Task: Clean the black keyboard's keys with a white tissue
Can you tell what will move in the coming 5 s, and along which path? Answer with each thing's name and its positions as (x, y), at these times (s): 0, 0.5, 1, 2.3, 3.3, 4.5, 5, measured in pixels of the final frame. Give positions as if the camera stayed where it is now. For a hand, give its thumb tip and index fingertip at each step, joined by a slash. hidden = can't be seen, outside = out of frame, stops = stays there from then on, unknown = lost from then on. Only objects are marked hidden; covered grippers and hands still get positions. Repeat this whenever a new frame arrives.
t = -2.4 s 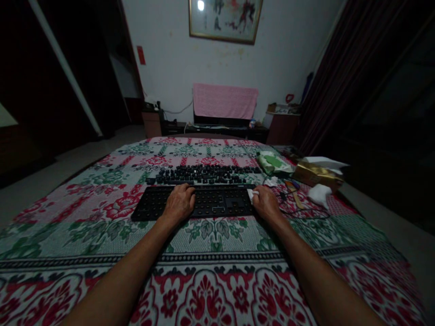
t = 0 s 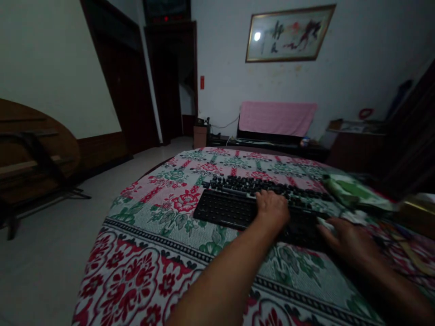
white tissue: (326, 225) (324, 224) (329, 223) (309, 215) (311, 219) (313, 215) (315, 219)
left hand: (281, 206)/(278, 200) (221, 188)/(223, 188) (214, 190)/(214, 193) (253, 205)/(252, 204) (253, 205)/(253, 204) (265, 215)/(264, 206) (265, 215)/(263, 206)
right hand: (318, 225)/(320, 226) (330, 230)/(324, 227) (332, 225)/(328, 225) (319, 223)/(306, 217) (318, 227)/(306, 219) (327, 221)/(311, 216) (326, 224)/(311, 220)

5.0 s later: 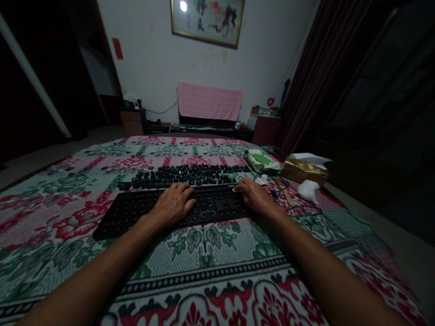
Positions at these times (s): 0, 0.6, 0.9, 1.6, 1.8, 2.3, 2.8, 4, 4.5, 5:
white tissue: (236, 189) (245, 187) (245, 188) (246, 190) (246, 191) (246, 191) (241, 191) (236, 191) (244, 185) (235, 190)
right hand: (243, 191)/(234, 191) (250, 190)/(243, 189) (250, 190)/(243, 189) (252, 193)/(244, 190) (252, 194)/(245, 191) (250, 193)/(244, 192) (244, 192)/(238, 189) (239, 193)/(233, 189) (243, 185)/(238, 183) (238, 192)/(233, 189)

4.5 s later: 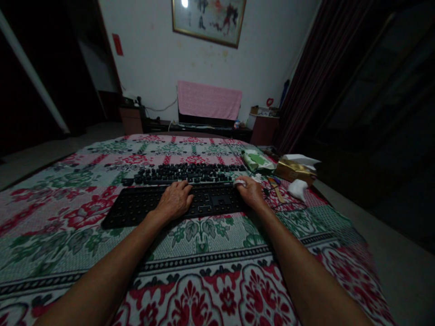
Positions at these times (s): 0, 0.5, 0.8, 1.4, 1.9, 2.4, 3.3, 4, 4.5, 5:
white tissue: (239, 183) (230, 188) (234, 188) (247, 184) (244, 188) (242, 188) (240, 187) (247, 186) (243, 187) (234, 189)
right hand: (238, 183)/(234, 181) (233, 189)/(228, 187) (238, 188)/(232, 187) (251, 186)/(244, 181) (249, 190)/(241, 187) (246, 189)/(238, 185) (242, 189)/(241, 187) (250, 186)/(246, 184) (244, 188)/(241, 185) (237, 190)/(234, 187)

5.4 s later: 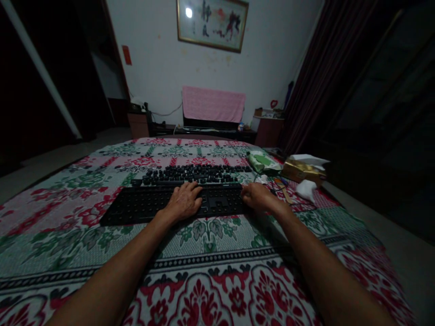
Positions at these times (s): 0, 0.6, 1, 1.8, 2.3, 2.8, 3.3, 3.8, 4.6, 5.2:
white tissue: (243, 194) (243, 190) (243, 189) (243, 190) (242, 191) (247, 197) (246, 204) (248, 197) (251, 205) (248, 206)
right hand: (247, 196)/(242, 197) (247, 194)/(243, 195) (246, 190)/(242, 188) (247, 193)/(241, 191) (246, 196)/(239, 194) (250, 199)/(245, 197) (250, 204)/(246, 205) (251, 199)/(247, 199) (253, 205)/(253, 208) (253, 210)/(249, 209)

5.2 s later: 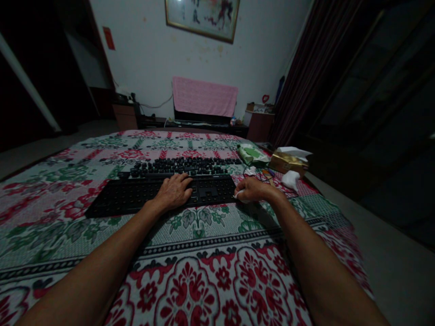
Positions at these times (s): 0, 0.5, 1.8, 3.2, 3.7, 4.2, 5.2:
white tissue: (237, 195) (237, 195) (228, 188) (228, 178) (226, 181) (225, 178) (228, 179)
right hand: (241, 198)/(237, 198) (243, 198)/(240, 199) (231, 189)/(227, 189) (232, 179)/(226, 178) (229, 181)/(225, 182) (228, 179)/(223, 178) (230, 180)/(226, 178)

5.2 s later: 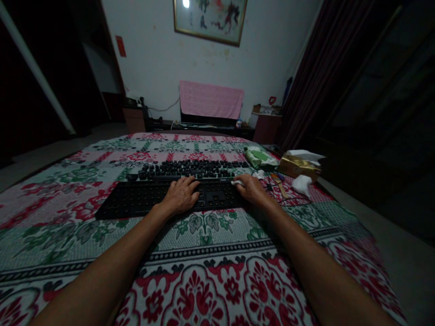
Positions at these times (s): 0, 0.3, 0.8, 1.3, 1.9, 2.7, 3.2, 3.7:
white tissue: (236, 183) (233, 183) (238, 184) (233, 185) (232, 187) (236, 191) (238, 192) (239, 194)
right hand: (238, 184)/(233, 181) (233, 184)/(232, 183) (235, 185)/(232, 187) (232, 186)/(230, 184) (232, 186)/(231, 185) (235, 192)/(232, 193) (236, 193)/(233, 194) (237, 195)/(235, 196)

